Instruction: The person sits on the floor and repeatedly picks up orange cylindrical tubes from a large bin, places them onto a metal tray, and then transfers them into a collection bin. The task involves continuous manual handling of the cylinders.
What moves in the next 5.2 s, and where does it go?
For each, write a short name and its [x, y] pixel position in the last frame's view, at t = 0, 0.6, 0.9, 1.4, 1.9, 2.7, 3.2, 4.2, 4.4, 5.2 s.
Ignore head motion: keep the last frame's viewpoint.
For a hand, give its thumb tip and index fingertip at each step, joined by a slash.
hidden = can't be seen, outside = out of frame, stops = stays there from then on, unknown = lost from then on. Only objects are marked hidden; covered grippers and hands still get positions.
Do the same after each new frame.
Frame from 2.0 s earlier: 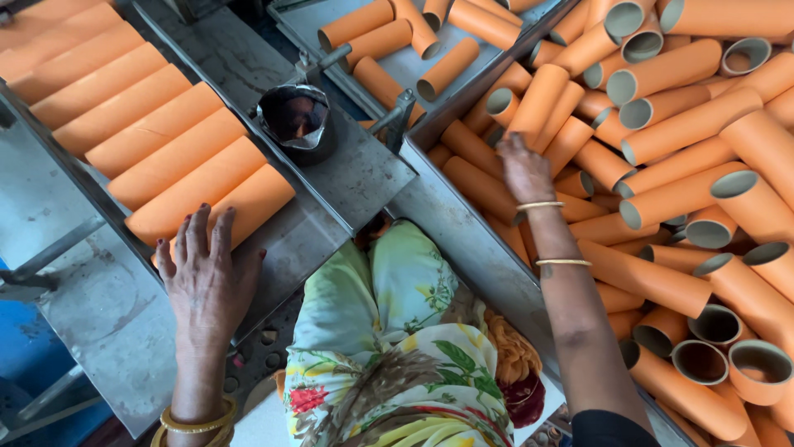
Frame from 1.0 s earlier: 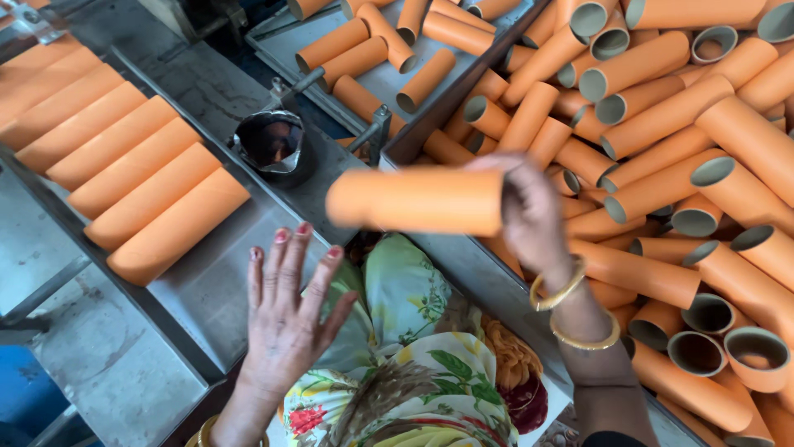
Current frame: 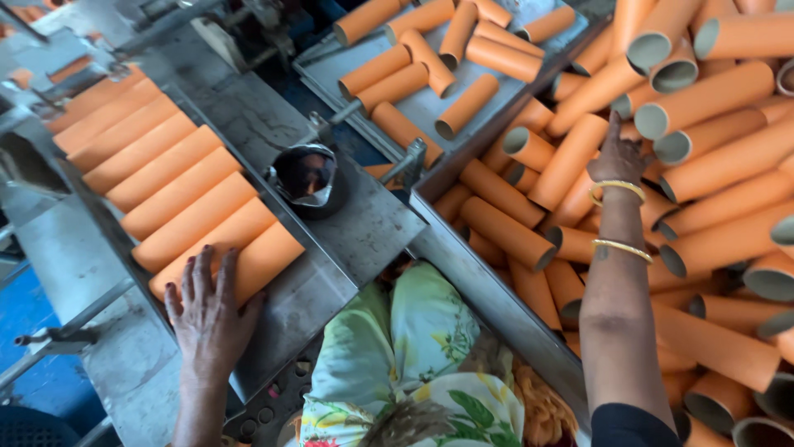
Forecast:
orange cardboard tube: [211, 248] [186, 251] [136, 238] [136, 238] [136, 238] hidden hidden hidden hidden hidden
orange cardboard tube: [254, 267] [233, 265] [191, 255] [164, 253] [164, 253] hidden hidden hidden hidden hidden
orange cardboard tube: [568, 161] [586, 196] [630, 134] [252, 255] [242, 243] [217, 242] [192, 221] hidden hidden hidden
orange cardboard tube: hidden [598, 221] [599, 178] [276, 300] [256, 285] [246, 282] [229, 244] [217, 244] hidden hidden
orange cardboard tube: hidden hidden hidden hidden hidden hidden hidden [273, 281] [243, 257] [234, 258]
orange cardboard tube: hidden hidden hidden hidden hidden hidden hidden [663, 334] [663, 330] [386, 337]
left hand: [261, 297]/[228, 250] [252, 290]/[216, 249] [244, 283]/[201, 248] [253, 331]/[192, 278] [267, 307]/[216, 246] [200, 284]/[185, 245] [232, 274]/[205, 229] [266, 308]/[245, 263] [232, 299]/[208, 266] [393, 363]/[402, 304]
right hand: [592, 164]/[619, 111] [610, 213]/[628, 186] [665, 187]/[668, 191] [309, 254]/[299, 235] [339, 256]/[338, 215] [541, 226]/[533, 218] [510, 251]/[499, 216] [686, 323]/[728, 304] [707, 340]/[730, 312] [474, 373]/[440, 376]

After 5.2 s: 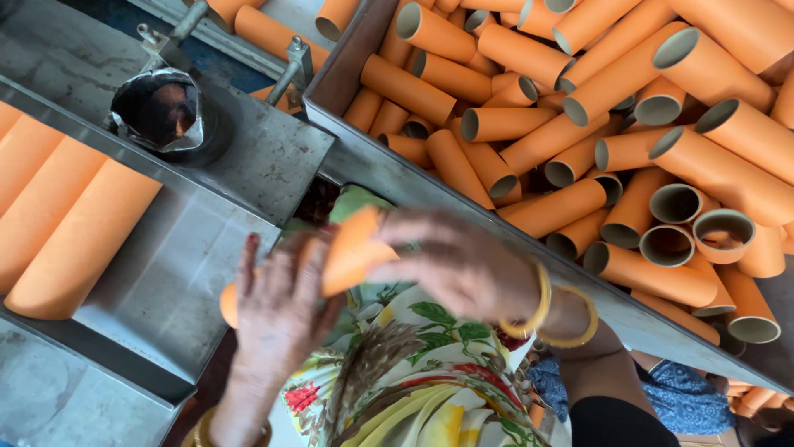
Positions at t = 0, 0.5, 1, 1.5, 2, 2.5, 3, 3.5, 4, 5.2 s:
orange cardboard tube: [84, 238] [51, 242] [39, 234] outside hidden hidden hidden hidden hidden hidden
orange cardboard tube: [316, 264] [121, 250] [117, 238] [58, 245] outside hidden hidden hidden hidden hidden
orange cardboard tube: hidden hidden [491, 103] [413, 61] outside [46, 236] [45, 242] outside outside hidden
orange cardboard tube: hidden hidden [462, 139] [403, 141] [11, 365] [103, 254] [107, 258] outside outside hidden
orange cardboard tube: hidden hidden hidden hidden hidden hidden [424, 153] [390, 119] [164, 226] [50, 240]
left hand: [337, 289]/[321, 225] [149, 280]/[71, 237] [147, 266]/[71, 239] [122, 265]/[45, 239] [164, 322]/[58, 264] [148, 285]/[74, 249] [143, 292]/[70, 259] [257, 288]/[219, 246] [181, 275]/[100, 228] [143, 281]/[68, 260]
right hand: [414, 263]/[378, 277] [481, 175]/[450, 142] [503, 125]/[489, 109] [520, 110]/[508, 92] [198, 213]/[156, 213] [353, 121]/[341, 98] [442, 174]/[438, 140] [421, 175]/[435, 96] [428, 118]/[438, 71] [441, 60]/[425, 31]

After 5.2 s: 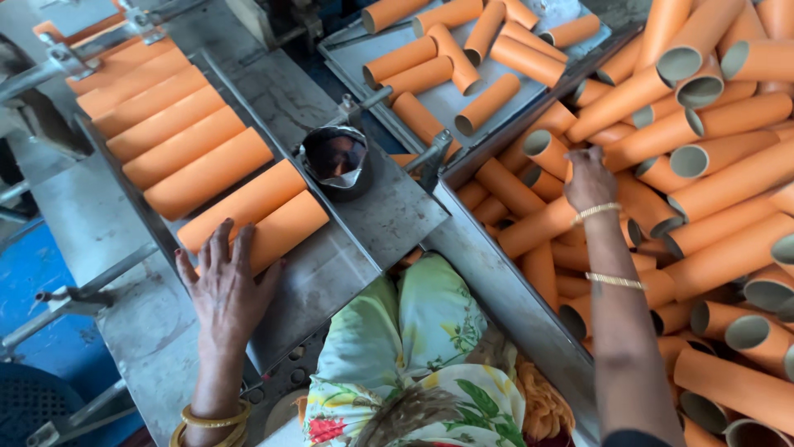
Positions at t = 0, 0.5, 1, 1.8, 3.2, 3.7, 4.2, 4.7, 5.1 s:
orange cardboard tube: [242, 207] [213, 188] [213, 188] hidden hidden hidden hidden hidden hidden
orange cardboard tube: hidden [610, 216] [396, 183] [259, 217] hidden hidden hidden hidden hidden
orange cardboard tube: hidden [573, 255] [380, 260] [294, 244] hidden hidden hidden hidden hidden
orange cardboard tube: hidden hidden hidden hidden [482, 271] [471, 264] [321, 211] [275, 222] [275, 222]
orange cardboard tube: hidden hidden hidden hidden hidden [616, 304] [601, 300] [558, 243] [367, 270]
left hand: [280, 264]/[245, 226] [277, 254]/[240, 217] [303, 308]/[252, 252] [299, 271]/[271, 214] [337, 279]/[328, 227] [424, 282]/[440, 224] [296, 263]/[259, 205] [307, 277]/[276, 210] [352, 303]/[345, 236]
right hand: [573, 183]/[568, 156] [628, 230]/[656, 196] [456, 223]/[467, 211] [515, 201]/[525, 173] [536, 281]/[525, 263] [582, 304]/[568, 265] [572, 322]/[565, 281] [559, 281]/[629, 235] [498, 286]/[515, 236]

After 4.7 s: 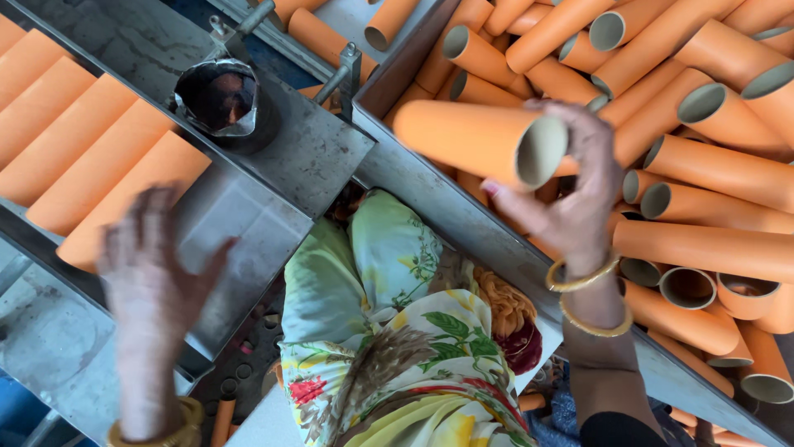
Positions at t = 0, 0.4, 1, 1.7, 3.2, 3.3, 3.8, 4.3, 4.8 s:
orange cardboard tube: [478, 140] [292, 225] [175, 216] [131, 203] hidden hidden hidden hidden hidden
orange cardboard tube: hidden [555, 160] [547, 150] [231, 196] hidden hidden hidden hidden hidden
orange cardboard tube: hidden hidden hidden hidden [490, 55] [402, 66] [134, 225] [139, 182] [157, 178]
orange cardboard tube: hidden hidden hidden hidden [503, 113] [417, 128] [202, 242] [189, 207] [191, 215]
left hand: [234, 250]/[167, 186] [291, 264]/[255, 194] [211, 242]/[156, 182] [241, 246]/[185, 178] [152, 238]/[86, 213] [139, 239]/[79, 215] [234, 270]/[161, 206] [204, 235]/[146, 199] [199, 247]/[147, 218]
right hand: [490, 182]/[549, 112] [436, 204]/[441, 148] [568, 140]/[567, 117] [475, 117]/[480, 83] [568, 91]/[577, 67] [496, 94]/[505, 68] [223, 228]/[201, 164] [550, 168]/[559, 140] [720, 201]/[764, 175]

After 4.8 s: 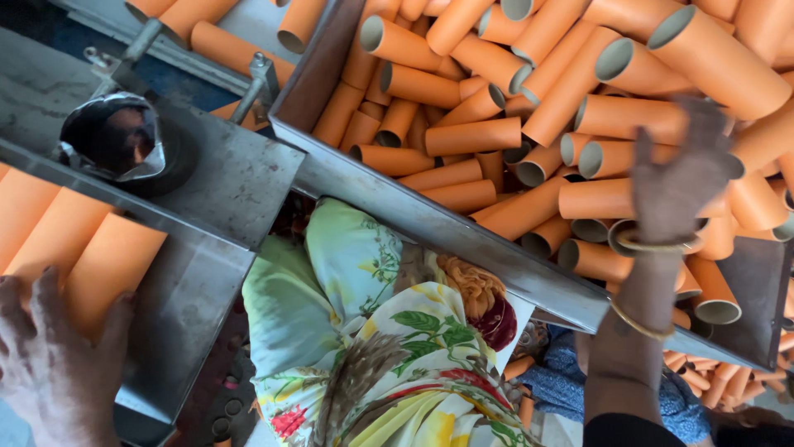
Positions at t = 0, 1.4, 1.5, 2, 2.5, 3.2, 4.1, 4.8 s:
orange cardboard tube: hidden [397, 98] [273, 171] [50, 306] [42, 249] [39, 247] [11, 268] outside
orange cardboard tube: hidden [416, 173] [327, 237] [129, 313] [108, 271] [106, 272] [86, 277] outside
orange cardboard tube: hidden hidden hidden hidden hidden hidden [597, 129] [106, 311]
left hand: [125, 308]/[51, 292] [71, 319]/outside [85, 325]/outside [174, 321]/[73, 267] [131, 309]/[44, 282] [130, 310]/[41, 286] [115, 303]/[25, 288] [189, 315]/[97, 257]
right hand: [644, 148]/[677, 116] [500, 84]/[509, 61] [401, 124]/[405, 112] [128, 304]/[106, 234] [524, 104]/[544, 71] [678, 79]/[697, 84] [622, 72]/[623, 64] [275, 245]/[242, 231]

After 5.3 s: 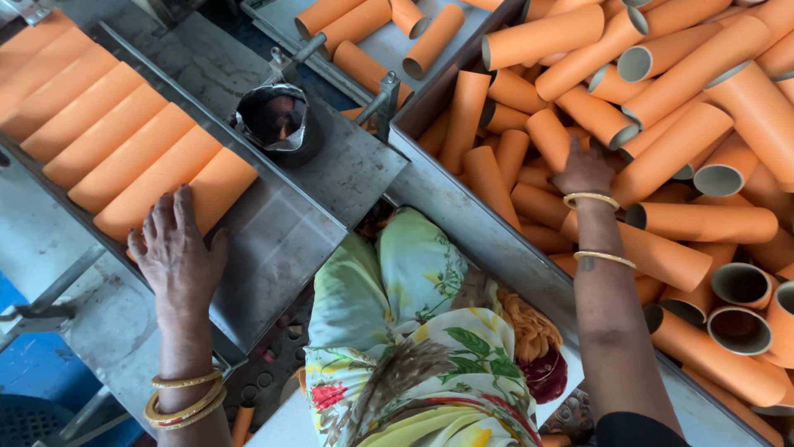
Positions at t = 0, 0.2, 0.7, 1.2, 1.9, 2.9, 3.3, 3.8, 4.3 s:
orange cardboard tube: [208, 199] [200, 201] outside outside hidden hidden hidden hidden hidden
orange cardboard tube: [555, 143] [553, 142] [347, 254] [169, 220] [137, 202] [137, 202] hidden hidden hidden
orange cardboard tube: hidden hidden hidden [464, 175] [410, 168] [193, 190] [151, 185] stops
orange cardboard tube: hidden hidden hidden hidden hidden [464, 136] [487, 133] [280, 194] [212, 195]
left hand: [225, 235]/[180, 186] [224, 236]/[180, 192] [344, 252]/[373, 217] [210, 233]/[160, 190] [328, 264]/[290, 190] [203, 233]/[162, 191] [292, 241]/[245, 178] [269, 241]/[246, 175] [216, 234]/[178, 191]
right hand: [549, 177]/[575, 135] [553, 176]/[576, 135] [416, 264]/[392, 188] [470, 182]/[475, 140] [440, 190]/[480, 125] [474, 118]/[485, 88] [522, 165]/[526, 163] [621, 199]/[665, 157] [611, 212]/[663, 180]

